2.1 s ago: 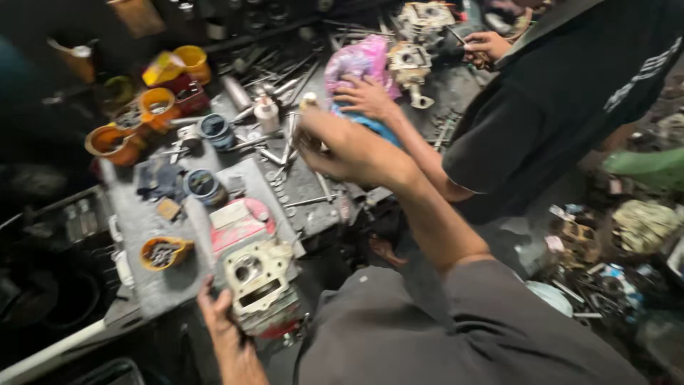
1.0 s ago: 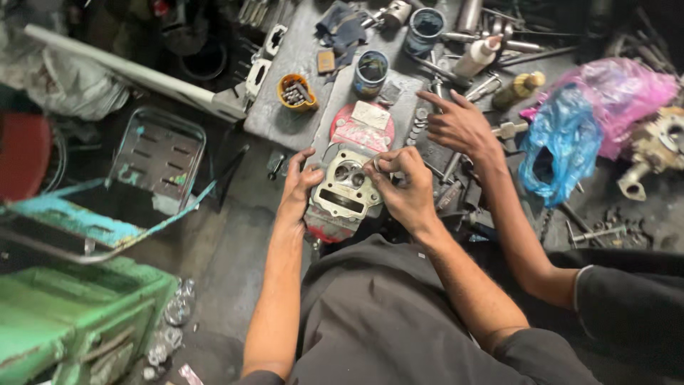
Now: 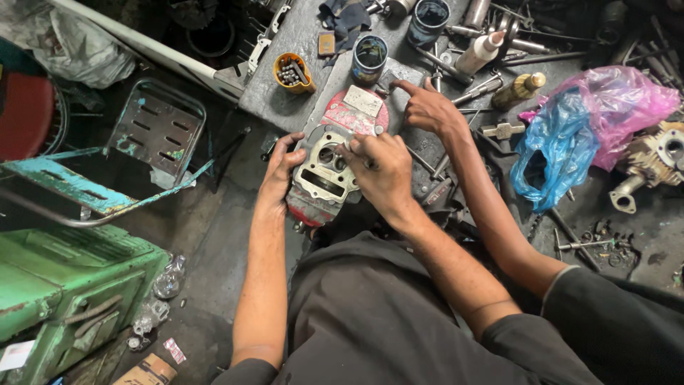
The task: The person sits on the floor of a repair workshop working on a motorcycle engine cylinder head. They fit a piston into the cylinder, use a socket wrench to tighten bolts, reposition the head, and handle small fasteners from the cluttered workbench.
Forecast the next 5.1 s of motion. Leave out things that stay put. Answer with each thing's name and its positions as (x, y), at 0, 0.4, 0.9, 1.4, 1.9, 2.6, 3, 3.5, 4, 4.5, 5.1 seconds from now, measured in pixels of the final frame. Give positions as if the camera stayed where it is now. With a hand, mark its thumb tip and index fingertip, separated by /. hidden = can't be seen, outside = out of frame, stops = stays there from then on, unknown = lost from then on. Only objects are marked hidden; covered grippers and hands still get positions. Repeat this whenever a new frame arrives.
small engine valve: (340, 156) (345, 165) (349, 141) (370, 133) (390, 129) hidden hidden hidden hidden hidden hidden
left hand: (300, 152)/(303, 136) (308, 164)/(311, 145) (306, 134)/(311, 118) (332, 123)/(336, 109) (360, 121)/(357, 105) (372, 125)/(363, 102) (362, 114)/(354, 93) (359, 96)/(350, 79) (356, 97)/(344, 79) (355, 98)/(342, 81) (361, 110)/(347, 90)
right hand: (341, 150)/(358, 153) (350, 164)/(362, 171) (361, 154)/(357, 144) (396, 142)/(382, 129) (423, 147)/(412, 125) (410, 144)/(415, 126) (391, 131)/(399, 111) (390, 107)/(399, 92) (380, 122)/(389, 101) (383, 123)/(393, 99) (392, 132)/(399, 109)

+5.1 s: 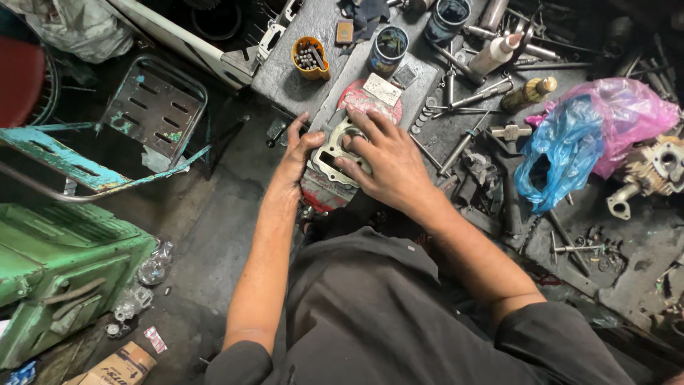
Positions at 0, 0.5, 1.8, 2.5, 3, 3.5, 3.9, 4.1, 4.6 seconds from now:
T-handle valve seat cutter tool: (458, 151) (458, 151) (458, 151) (458, 151) (458, 151) (458, 151) (466, 184) (436, 198) (446, 200)
dark grey rag: (479, 180) (479, 180) (479, 180) (479, 180) (479, 180) (479, 180) (479, 180) (451, 218) (458, 214)
small engine valve: hidden hidden (353, 142) (376, 122) (391, 109) (374, 114) stops
left hand: (319, 137)/(312, 112) (318, 142)/(313, 120) (291, 139)/(291, 120) (297, 151)/(299, 132) (295, 153)/(296, 135) (311, 271)/(321, 249) (427, 236)/(423, 209) (435, 212)/(440, 202) (443, 210)/(445, 211)
right hand: (342, 165)/(350, 143) (346, 171)/(354, 148) (316, 162)/(323, 147) (527, 99)/(530, 95) (394, 111)/(399, 97) (424, 175)/(445, 165) (447, 202)/(466, 198) (456, 216)/(476, 202) (473, 222)/(476, 202)

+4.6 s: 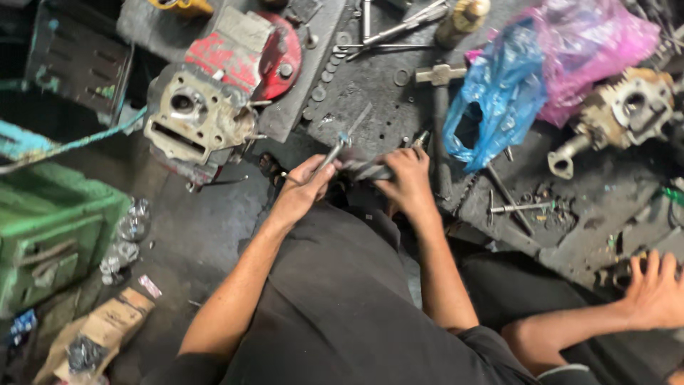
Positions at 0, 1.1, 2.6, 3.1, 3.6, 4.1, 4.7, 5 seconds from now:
T-handle valve seat cutter tool: (330, 158) (234, 236) (219, 271) (202, 269) (192, 276) (176, 292) (171, 333) (170, 334)
dark grey rag: (371, 170) (281, 215) (350, 100) stops
left hand: (330, 170)/(338, 170) (246, 240)/(251, 244) (195, 262)/(198, 278) (185, 241)/(181, 259) (161, 265)/(163, 280) (120, 327)/(134, 335) (133, 341)/(139, 355) (147, 318)/(145, 330)
right hand: (382, 179)/(384, 156) (285, 245)/(258, 223) (320, 190)/(341, 169) (220, 276)/(235, 277) (213, 260)/(215, 251) (193, 251)/(193, 239) (211, 309)/(208, 308) (200, 327)/(202, 322)

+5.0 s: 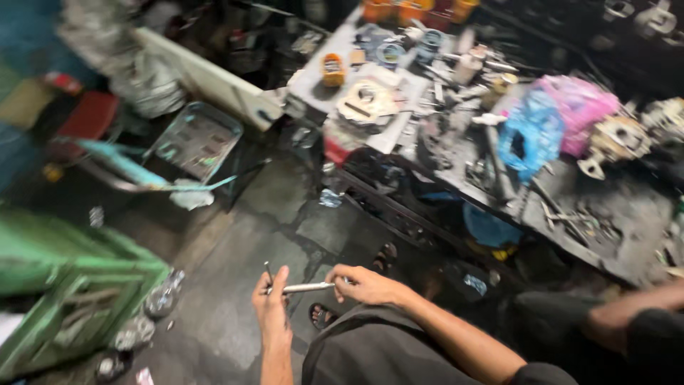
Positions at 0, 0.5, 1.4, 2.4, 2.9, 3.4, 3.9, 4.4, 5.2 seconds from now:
T-handle valve seat cutter tool: (306, 288) (335, 176) (367, 194) (414, 155) (437, 137) (415, 119) (390, 107) (379, 114) (452, 68)
left hand: (283, 269)/(277, 285) (337, 188)/(343, 177) (374, 199)/(371, 194) (418, 159)/(413, 152) (442, 135)/(436, 129) (411, 112)/(408, 112) (380, 92)/(384, 101) (367, 101)/(374, 110) (368, 89)/(369, 86)
right hand: (335, 284)/(334, 284) (428, 180)/(416, 176) (404, 189)/(393, 168) (458, 121)/(434, 131) (472, 107)/(446, 121) (447, 89)/(423, 105) (427, 78)/(406, 94) (417, 81)/(395, 96) (445, 79)/(434, 56)

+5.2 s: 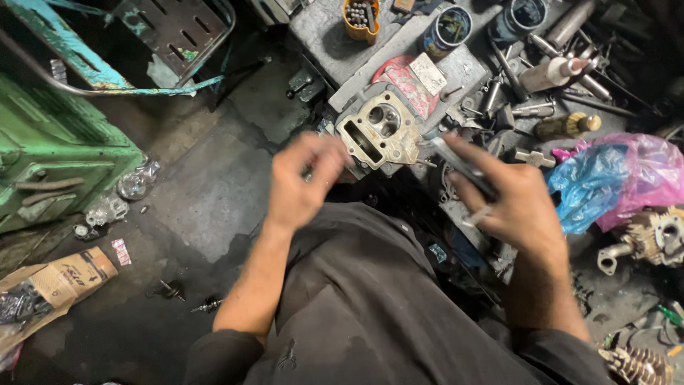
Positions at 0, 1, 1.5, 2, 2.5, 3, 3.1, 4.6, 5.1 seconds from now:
T-handle valve seat cutter tool: (468, 173) (370, 113) (367, 111) (386, 131) (371, 169) (406, 151) (409, 151) (415, 149) (374, 137)
left hand: (341, 159)/(347, 152) (328, 102)/(339, 84) (318, 95)/(323, 76) (370, 198)/(362, 192) (343, 227)/(338, 198) (499, 31)/(498, 39) (507, 37)/(499, 37) (506, 60)/(480, 65) (336, 202)/(317, 200)
right hand: (451, 183)/(454, 140) (397, 131)/(361, 112) (358, 104)/(365, 97) (450, 120)/(439, 71) (390, 153)/(397, 112) (397, 143)/(389, 155) (401, 141)/(380, 150) (461, 133)/(450, 123) (405, 174)/(396, 132)

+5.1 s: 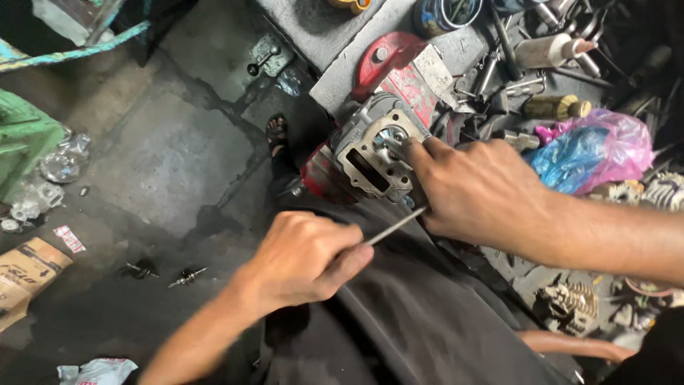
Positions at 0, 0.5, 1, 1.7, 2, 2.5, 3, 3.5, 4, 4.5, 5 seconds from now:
T-handle valve seat cutter tool: (411, 166) (429, 168) (457, 181) (422, 185) (455, 185) (420, 170) (429, 166) (418, 159) (417, 223) (446, 175) (413, 186)
left hand: (385, 253)/(355, 242) (525, 95)/(520, 56) (465, 180)/(432, 176) (365, 219)/(346, 166) (546, 129)/(515, 126) (454, 218)/(420, 213) (413, 229)/(388, 218) (388, 239)/(373, 236) (437, 158)/(438, 82) (516, 115)/(438, 119) (390, 269)/(368, 226)
right hand: (441, 202)/(429, 152) (438, 194)/(423, 174) (526, 188)/(537, 121) (448, 226)/(434, 156) (461, 173)/(436, 157) (529, 154)/(525, 87) (475, 198)/(423, 136) (464, 183)/(440, 145) (419, 210)/(405, 164) (539, 165)/(558, 103) (442, 200)/(430, 155)

